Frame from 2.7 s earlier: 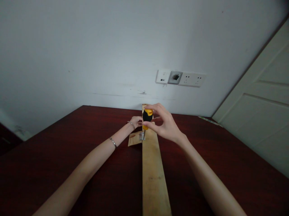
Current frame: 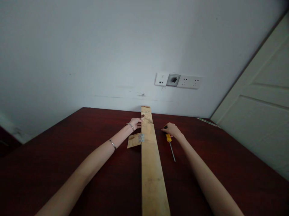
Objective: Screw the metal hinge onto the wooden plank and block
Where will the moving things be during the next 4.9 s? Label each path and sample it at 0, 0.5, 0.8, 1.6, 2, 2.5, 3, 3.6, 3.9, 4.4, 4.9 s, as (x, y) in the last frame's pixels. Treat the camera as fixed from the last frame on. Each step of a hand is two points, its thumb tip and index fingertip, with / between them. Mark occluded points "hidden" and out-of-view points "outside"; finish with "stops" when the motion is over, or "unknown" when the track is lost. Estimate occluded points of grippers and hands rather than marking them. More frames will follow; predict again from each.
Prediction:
right hand: (161, 130)/(164, 129) (163, 129)/(164, 126) (160, 142)/(160, 139) (154, 148)/(153, 149) (154, 148)/(152, 147) (155, 148)/(153, 147) (155, 149)/(152, 148) stops

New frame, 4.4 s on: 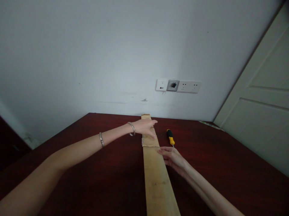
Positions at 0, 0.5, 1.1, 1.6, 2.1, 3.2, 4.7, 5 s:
wooden plank with hinged block: (154, 164) (153, 163) (154, 161) (155, 160) (155, 159) (158, 159) (233, 168) (231, 168)
left hand: (157, 141)/(159, 124) (155, 150)/(161, 134) (131, 140)/(140, 123) (133, 152)/(141, 128) (136, 119)/(150, 114) (139, 123)/(149, 124) (207, 127)/(209, 127) (204, 130)/(206, 131)
right hand: (157, 151)/(155, 151) (156, 152)/(154, 151) (158, 150)/(156, 150) (160, 149)/(158, 149) (159, 148)/(156, 148) (157, 148)/(159, 140) (230, 172)/(234, 170) (227, 171)/(231, 169)

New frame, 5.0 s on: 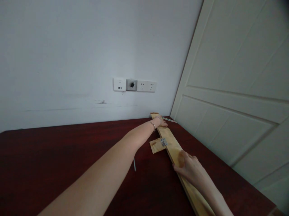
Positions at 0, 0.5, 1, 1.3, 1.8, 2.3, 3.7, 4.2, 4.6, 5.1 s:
yellow and black screwdriver: (135, 162) (135, 162) (135, 162) (135, 162) (135, 162) (135, 162) (135, 162) (133, 147) (133, 147) (160, 122)
right hand: (176, 163)/(179, 160) (175, 163)/(177, 160) (175, 163)/(178, 160) (171, 161)/(177, 153) (132, 141)/(138, 140) (166, 149)/(177, 139) (151, 141)/(153, 136) (128, 140)/(132, 136) (129, 140)/(132, 136) (156, 117)/(157, 116)

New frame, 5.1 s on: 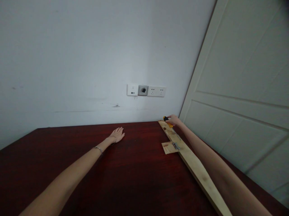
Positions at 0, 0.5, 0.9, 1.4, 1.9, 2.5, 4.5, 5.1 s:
yellow and black screwdriver: (170, 125) (179, 129) (177, 128) stops
right hand: (165, 120)/(167, 119) (175, 124)/(176, 123) (172, 123)/(173, 122) unknown

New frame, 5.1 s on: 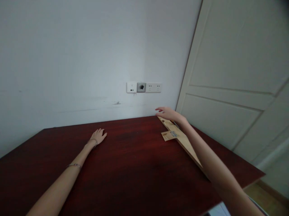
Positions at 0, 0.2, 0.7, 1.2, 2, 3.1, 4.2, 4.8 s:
wooden plank with hinged block: (185, 143) (185, 143) (184, 142) (184, 143) (169, 145) (141, 155) (143, 156) (141, 151)
left hand: (106, 133)/(103, 130) (108, 129)/(107, 125) (161, 136)/(159, 128) (171, 141)/(167, 133) (153, 141)/(150, 133) (122, 151)/(124, 141) (122, 155)/(127, 138) (127, 130)/(124, 128)
right hand: (156, 114)/(155, 110) (178, 133)/(178, 128) (186, 150)/(190, 142) (185, 148)/(189, 136) (171, 151)/(176, 145) (140, 161)/(146, 156) (153, 133)/(159, 125) (167, 118)/(170, 117)

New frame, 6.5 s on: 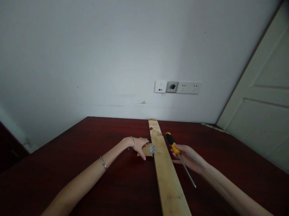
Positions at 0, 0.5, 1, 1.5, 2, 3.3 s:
yellow and black screwdriver: (176, 151) (171, 148) (169, 123) (159, 119) (158, 124) (157, 125)
left hand: (144, 162)/(149, 144) (141, 159)/(144, 148) (142, 159)/(143, 146) (142, 159)/(141, 149) stops
right hand: (173, 145)/(173, 146) (168, 143)/(168, 145) (168, 119)/(167, 121) (158, 119)/(164, 108) (158, 125)/(160, 113) (157, 126)/(159, 113)

